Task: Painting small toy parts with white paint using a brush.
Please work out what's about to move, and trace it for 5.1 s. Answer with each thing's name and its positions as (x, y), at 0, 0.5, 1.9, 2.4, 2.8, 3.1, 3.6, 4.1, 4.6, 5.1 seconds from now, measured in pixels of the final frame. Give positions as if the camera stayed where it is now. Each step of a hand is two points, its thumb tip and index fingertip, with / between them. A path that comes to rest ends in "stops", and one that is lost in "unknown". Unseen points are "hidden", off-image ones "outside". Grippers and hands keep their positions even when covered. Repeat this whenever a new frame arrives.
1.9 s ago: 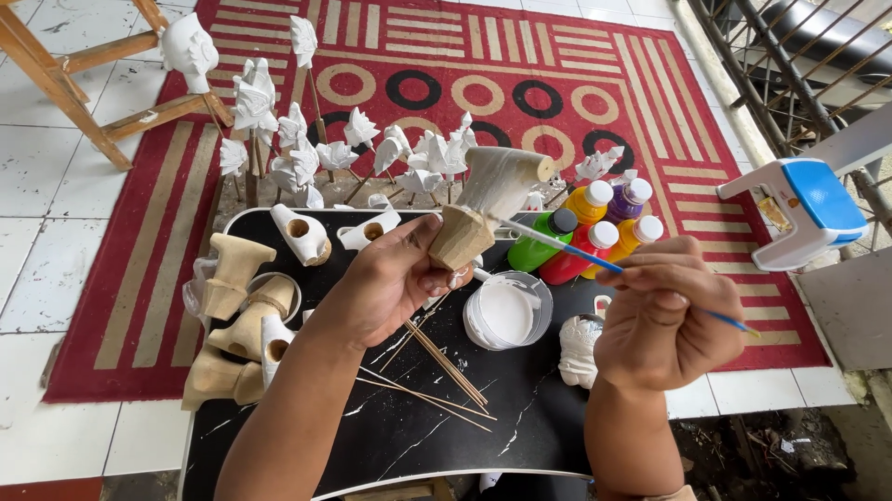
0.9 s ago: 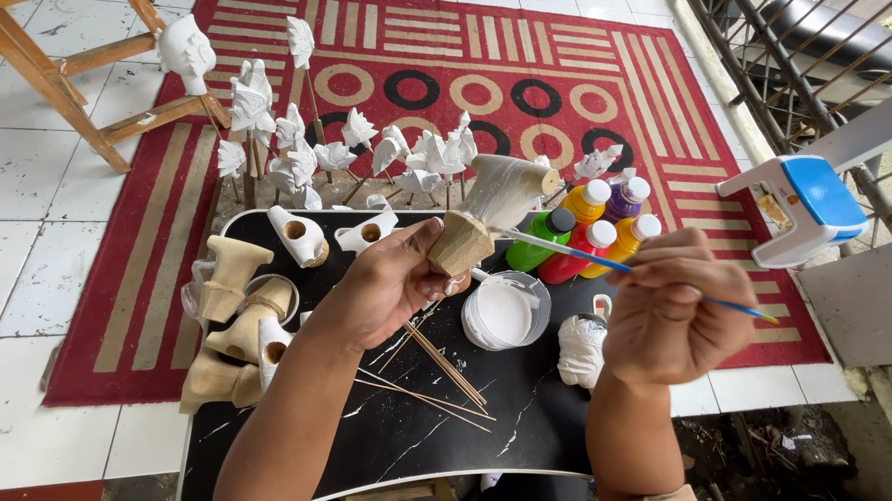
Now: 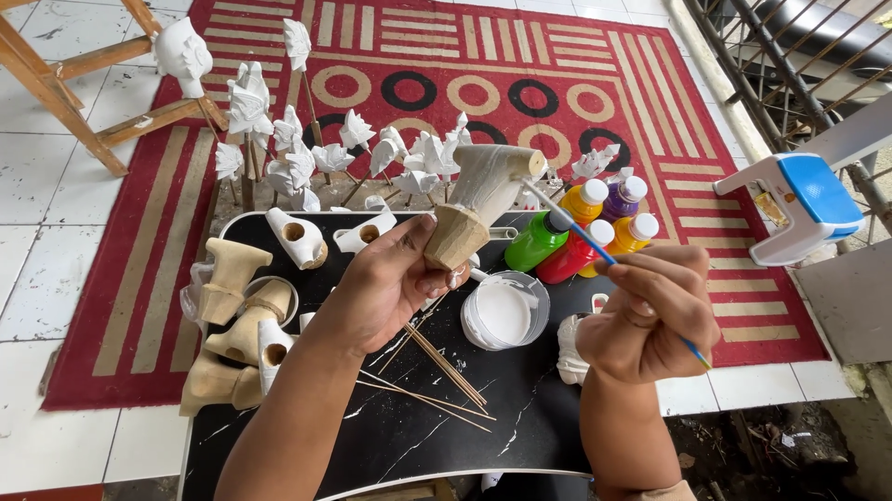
partly white-painted wooden toy torso: (477, 202) (474, 195) (445, 216) (445, 224) (447, 222) (445, 218) (445, 214) (437, 206) stops
thin blue paintbrush: (610, 262) (610, 257) (557, 265) (528, 267) (572, 242) (588, 234) (580, 217) (584, 221) (582, 226) (584, 249)
left hand: (426, 214)/(456, 235) (424, 209)/(454, 232) (421, 226)/(395, 228) (423, 234)/(397, 238) (421, 228)/(405, 235) (416, 224)/(402, 231) (405, 216)/(399, 233) (393, 210)/(394, 233) stops
right hand: (649, 302)/(610, 271) (648, 303)/(616, 273) (556, 269)/(543, 274) (522, 277)/(518, 288) (577, 231)/(557, 244) (621, 222)/(591, 236) (630, 204)/(600, 211) (633, 212)/(597, 219) (632, 220)/(596, 228) (612, 257)/(584, 257)

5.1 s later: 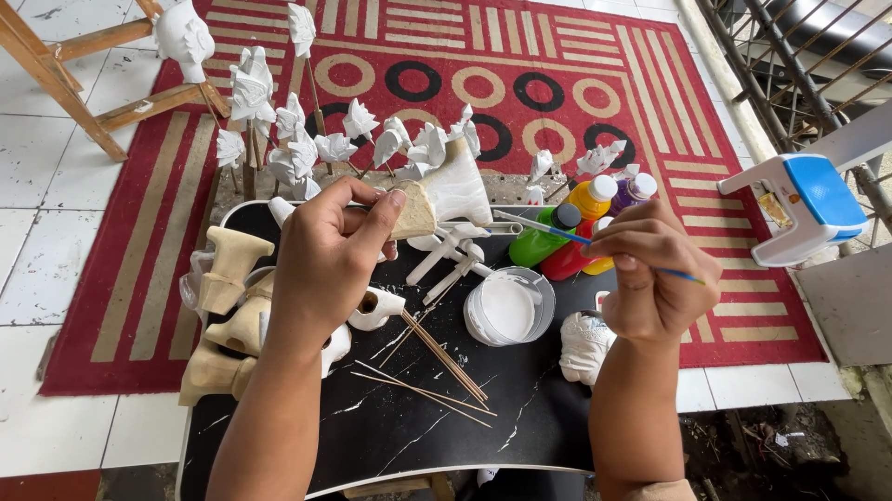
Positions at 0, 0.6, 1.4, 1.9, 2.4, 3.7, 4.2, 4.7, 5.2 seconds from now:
partly white-painted wooden toy torso: (443, 195) (443, 197) (448, 198) (448, 198) (449, 197) (448, 206) (454, 214) stops
thin blue paintbrush: (592, 245) (534, 271) (551, 271) (533, 270) (579, 254) (625, 230) (611, 257) (581, 282) (626, 253)
left hand: (400, 200)/(398, 223) (404, 201)/(400, 222) (406, 200)/(401, 223) (405, 202)/(400, 224) (404, 199)/(402, 222) (391, 207)/(393, 225) (402, 205)/(408, 232) (414, 210)/(418, 231) (398, 209)/(401, 233)
right hand: (622, 254)/(592, 253) (554, 277)/(534, 286) (569, 279)/(550, 283) (545, 274)/(529, 290) (597, 262)/(576, 264) (672, 228)/(643, 230) (650, 258)/(612, 264) (597, 297)/(574, 292) (685, 263)/(658, 256)

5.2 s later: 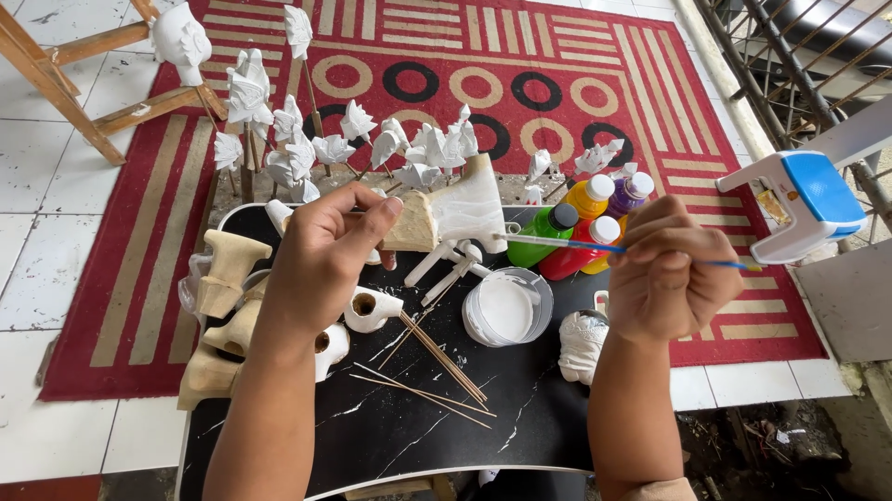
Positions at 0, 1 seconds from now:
right hand: (681, 260)/(654, 253) (663, 269)/(631, 269)

